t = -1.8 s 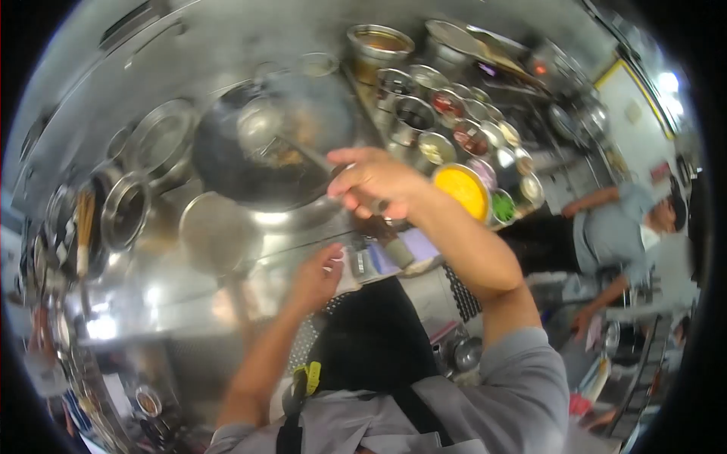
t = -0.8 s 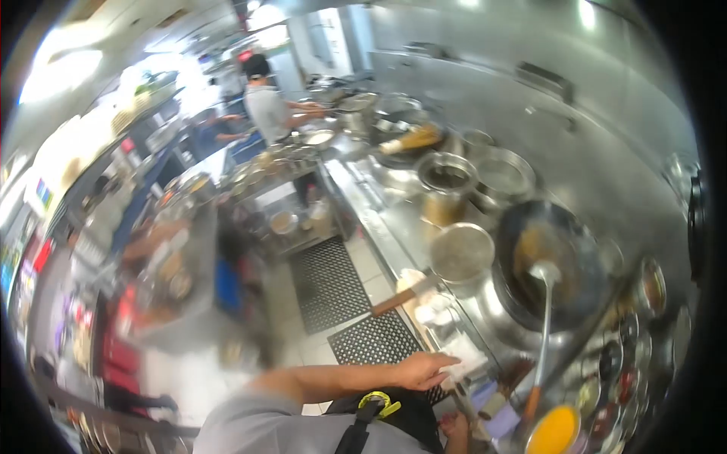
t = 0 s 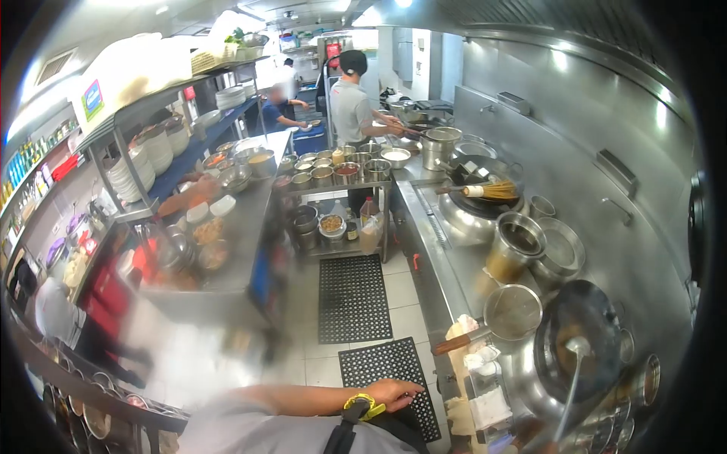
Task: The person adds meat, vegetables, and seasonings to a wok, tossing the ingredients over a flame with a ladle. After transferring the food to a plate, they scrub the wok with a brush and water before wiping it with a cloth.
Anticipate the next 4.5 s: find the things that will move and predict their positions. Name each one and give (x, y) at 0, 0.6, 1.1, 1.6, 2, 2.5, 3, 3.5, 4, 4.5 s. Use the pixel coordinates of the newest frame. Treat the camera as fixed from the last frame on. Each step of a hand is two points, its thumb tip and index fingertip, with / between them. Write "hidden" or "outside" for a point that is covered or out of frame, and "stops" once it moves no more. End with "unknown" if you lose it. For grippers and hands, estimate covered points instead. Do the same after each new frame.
purple long-neck lighter: hidden hidden hidden hidden hidden (229, 112) (229, 112) (230, 111) (229, 115) (318, 161)
left hand: (407, 399)/(421, 389) (361, 343)/(365, 330) (297, 374)/(293, 372) (312, 349)/(310, 345) (280, 272)/(279, 266) (300, 216)/(302, 211) (274, 159)/(274, 152) (232, 112)/(227, 106) (227, 117)/(227, 112) (293, 148)/(300, 145)
right hand: (457, 402)/(460, 404) (406, 393)/(410, 396) (439, 391)/(439, 397) (435, 364)/(435, 369) (392, 325)/(392, 330) (380, 306)/(380, 310) (385, 257)/(383, 258) (371, 247)/(369, 249) (372, 261)/(375, 261) (339, 156)/(340, 155)

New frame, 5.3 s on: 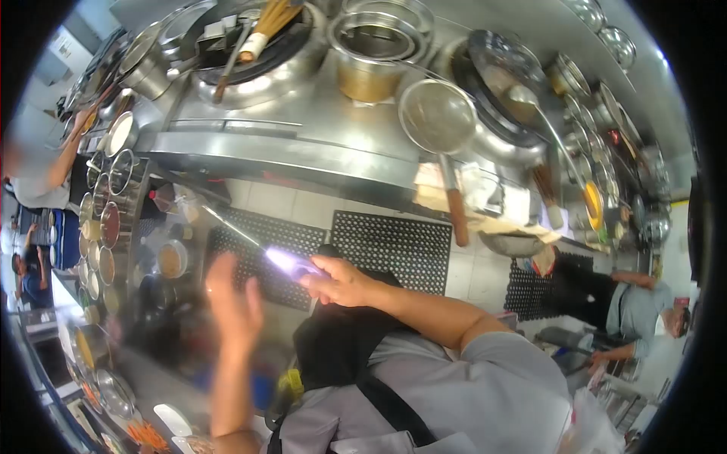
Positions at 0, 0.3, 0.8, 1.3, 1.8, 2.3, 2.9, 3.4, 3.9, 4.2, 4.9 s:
purple long-neck lighter: (282, 260) (306, 301) (396, 304) (438, 293) (451, 297) (387, 363) (423, 354) (486, 288) (571, 178) (642, 163) (656, 139)
left hand: (251, 281)/(235, 258) (331, 319)/(332, 307) (438, 312)/(430, 304) (482, 306)/(470, 301) (491, 305)/(478, 303) (419, 377)/(407, 369) (454, 371)/(444, 362) (516, 298)/(500, 292) (417, 324)/(402, 324) (398, 357)/(400, 363) (437, 320)/(436, 327)
right hand: (302, 282)/(303, 282) (349, 321)/(340, 318) (491, 265)/(486, 269) (506, 224)/(502, 227) (503, 225)/(501, 228) (479, 263)/(479, 262) (453, 371)/(441, 364) (519, 297)/(504, 291) (574, 201)/(569, 197) (633, 171)/(626, 167) (648, 146)/(642, 142)

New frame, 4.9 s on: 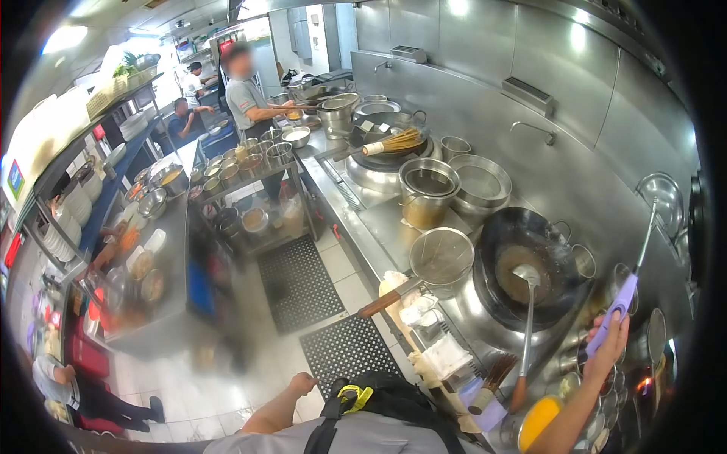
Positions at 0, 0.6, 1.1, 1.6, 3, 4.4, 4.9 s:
purple long-neck lighter: (626, 292) (615, 294) (607, 291) (608, 291) (571, 317) (388, 312) (317, 278)
left hand: (317, 379)/(312, 386) (312, 381)/(308, 386) (304, 388)/(300, 390) (310, 383)/(306, 384) (304, 393)/(303, 390) (352, 350)/(358, 337) (311, 309)/(306, 286)
right hand: (619, 312)/(613, 309) (608, 313)/(603, 312) (598, 313)/(593, 309) (600, 314)/(594, 310) (565, 336)/(562, 339) (389, 345)/(391, 335) (328, 340)/(336, 308)

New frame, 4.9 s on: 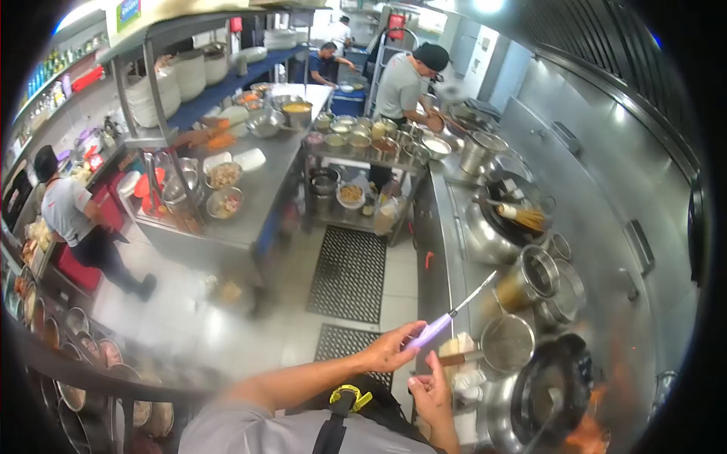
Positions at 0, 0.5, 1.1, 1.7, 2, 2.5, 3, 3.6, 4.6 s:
long metal ladle with wooden handle: (545, 427) (545, 427) (545, 427) (545, 427) (545, 427) (553, 439) outside (536, 441) (564, 435)
purple long-neck lighter: (438, 325) (234, 109) (205, 96) hidden hidden hidden hidden hidden hidden
dark bamboo wok brush: outside outside outside outside outside outside outside (508, 394) (584, 370)
left hand: (416, 350)/(422, 325) (229, 116)/(226, 109) (196, 102)/(198, 95) (316, 181)/(318, 170) (465, 327)/(472, 320) outside outside/(502, 450) (494, 376)/(500, 379) (585, 371)/(593, 364)
right hand: (411, 385)/(433, 357) (399, 302)/(404, 287) (375, 249)/(380, 243) (420, 332)/(424, 322) (517, 442)/(526, 436) outside outside outside outside

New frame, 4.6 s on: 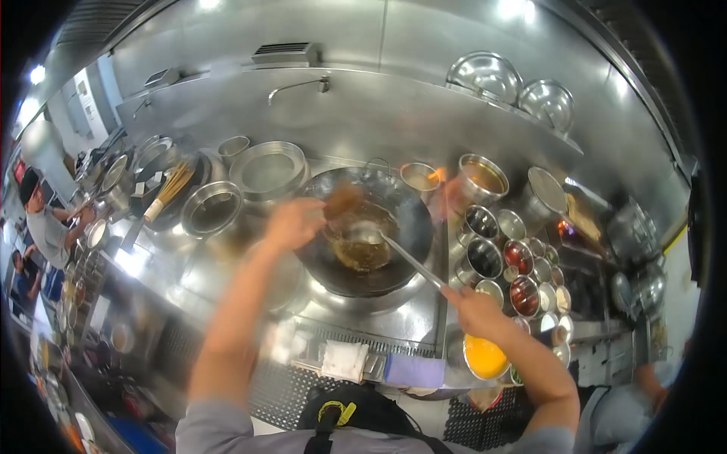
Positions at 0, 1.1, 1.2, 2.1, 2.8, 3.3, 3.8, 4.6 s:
long metal ladle with wooden handle: (411, 261) (420, 370) (412, 360) (410, 351) stops
dark bamboo wok brush: (337, 204) (340, 259) (349, 259) (346, 253) (344, 260) (369, 233) (346, 201) (360, 226)
crumpled white cloth: hidden hidden hidden (289, 334) (256, 344) (226, 360) (238, 355) (236, 367)
left hand: (321, 222)/(321, 204) (342, 284)/(327, 258) (357, 293)/(340, 265) (293, 351)/(284, 327) (265, 359)/(261, 334) (220, 364)/(237, 344) (228, 351)/(247, 343) (229, 361)/(242, 361)
right hand: (464, 315)/(446, 283) (411, 419)/(425, 400) (402, 382)/(422, 361) (359, 248)/(358, 238) (355, 253)/(356, 250) (367, 233)/(369, 236) (344, 207)/(348, 207) (369, 227)/(375, 227)

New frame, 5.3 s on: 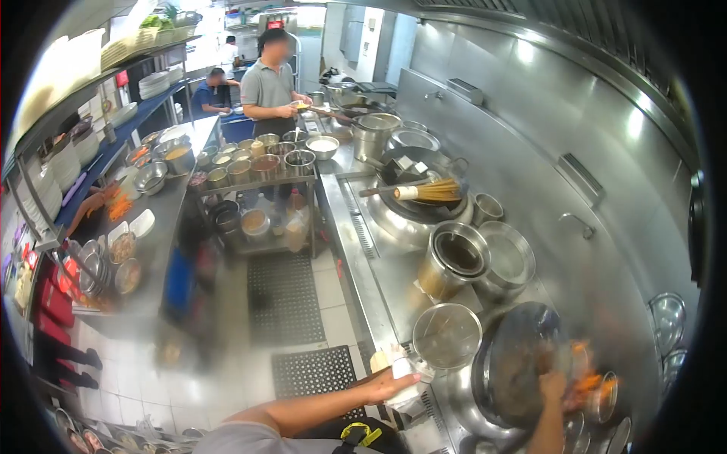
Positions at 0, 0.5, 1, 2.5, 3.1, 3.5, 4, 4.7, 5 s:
dark bamboo wok brush: (546, 359) (529, 362) (560, 373) (476, 446) (491, 436) (489, 432) (479, 449) (482, 453) outside
crumpled white cloth: (407, 379) (480, 402) (483, 386) (479, 344) (500, 353) (512, 384) (501, 372) (489, 399) (433, 379)
large black wok: (523, 365) (523, 365) (526, 359) (520, 360) (531, 375) (544, 389) (540, 386) (534, 372) (538, 380)
left hand: (417, 377)/(418, 378) (490, 384)/(478, 410) (492, 388)/(486, 394) (479, 363)/(469, 361) (490, 373)/(484, 357) (492, 405)/(496, 380) (485, 392)/(484, 374) (502, 385)/(498, 393) (431, 393)/(432, 384)
right hand: (544, 382)/(549, 377) (525, 376)/(529, 375) (555, 391)/(556, 389) (487, 444)/(473, 440) (501, 436)/(479, 434) (495, 432)/(477, 431) (491, 443)/(474, 442) outside outside

